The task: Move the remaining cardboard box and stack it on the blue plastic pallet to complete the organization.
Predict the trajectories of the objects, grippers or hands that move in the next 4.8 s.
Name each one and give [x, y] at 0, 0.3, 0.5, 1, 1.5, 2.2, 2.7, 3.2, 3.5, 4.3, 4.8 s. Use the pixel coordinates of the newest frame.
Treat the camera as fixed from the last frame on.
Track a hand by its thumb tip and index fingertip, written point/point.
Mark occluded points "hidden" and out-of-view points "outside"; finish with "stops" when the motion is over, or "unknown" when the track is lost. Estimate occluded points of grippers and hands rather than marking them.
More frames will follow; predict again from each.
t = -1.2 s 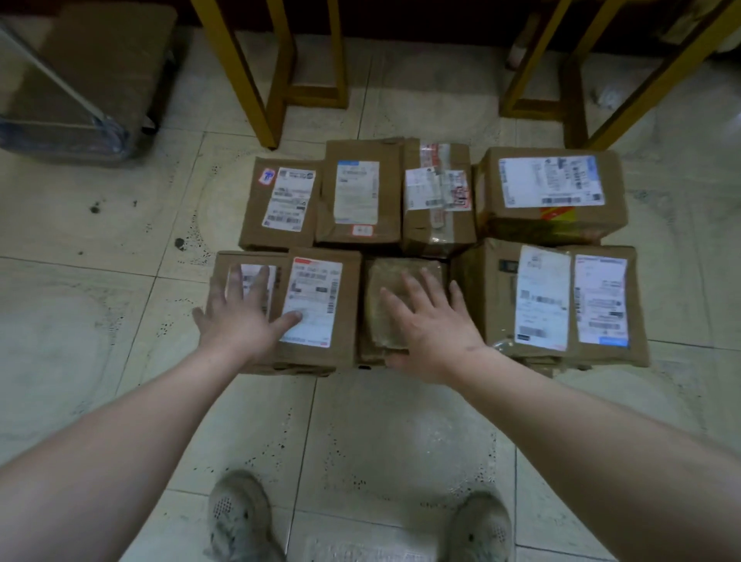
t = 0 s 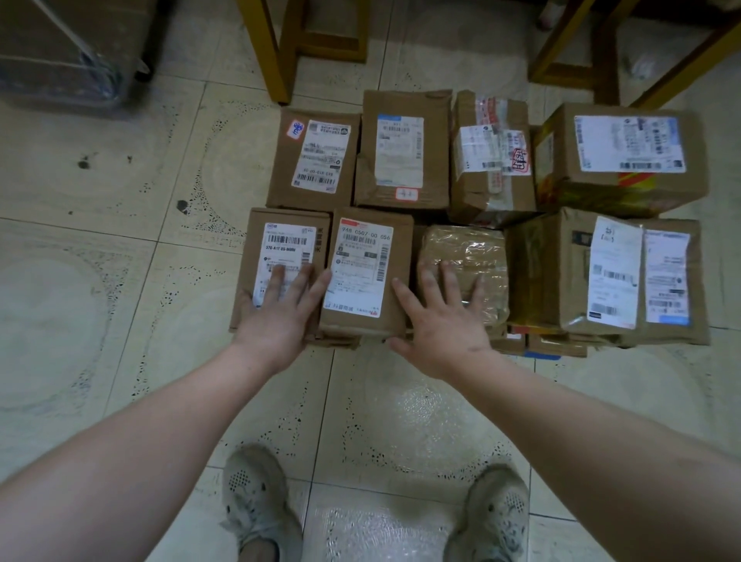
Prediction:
left hand: [309, 332]/[318, 265] [336, 345]/[328, 266] [352, 333]/[355, 265] [365, 333]/[358, 261] [553, 337]/[580, 252] [576, 346]/[584, 259] [590, 333]/[583, 250] [611, 308]/[572, 232] [515, 229]/[470, 172] [323, 166]/[310, 132] [326, 202]/[307, 178]
right hand: [384, 333]/[395, 269] [403, 336]/[416, 262] [433, 322]/[436, 262] [443, 322]/[442, 271] [607, 300]/[623, 261] [619, 311]/[628, 274] [645, 327]/[652, 278] [674, 307]/[688, 257] [664, 218]/[685, 164] [381, 169]/[393, 140] [370, 187]/[381, 180]

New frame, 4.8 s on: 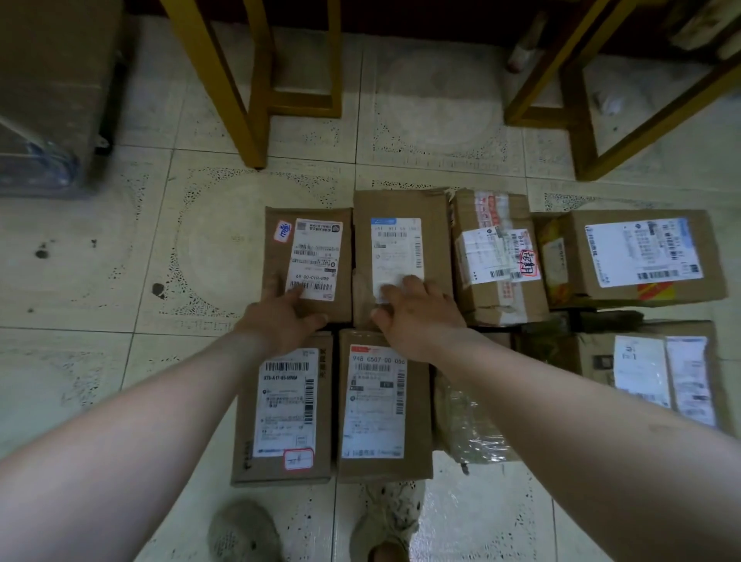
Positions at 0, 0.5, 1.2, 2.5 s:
left hand: [324, 315]/[298, 281] [310, 310]/[282, 272] [312, 325]/[280, 293] [465, 449]/[468, 355]
right hand: [373, 306]/[382, 286] [375, 295]/[387, 272] [433, 284]/[453, 243] [568, 435]/[584, 369]

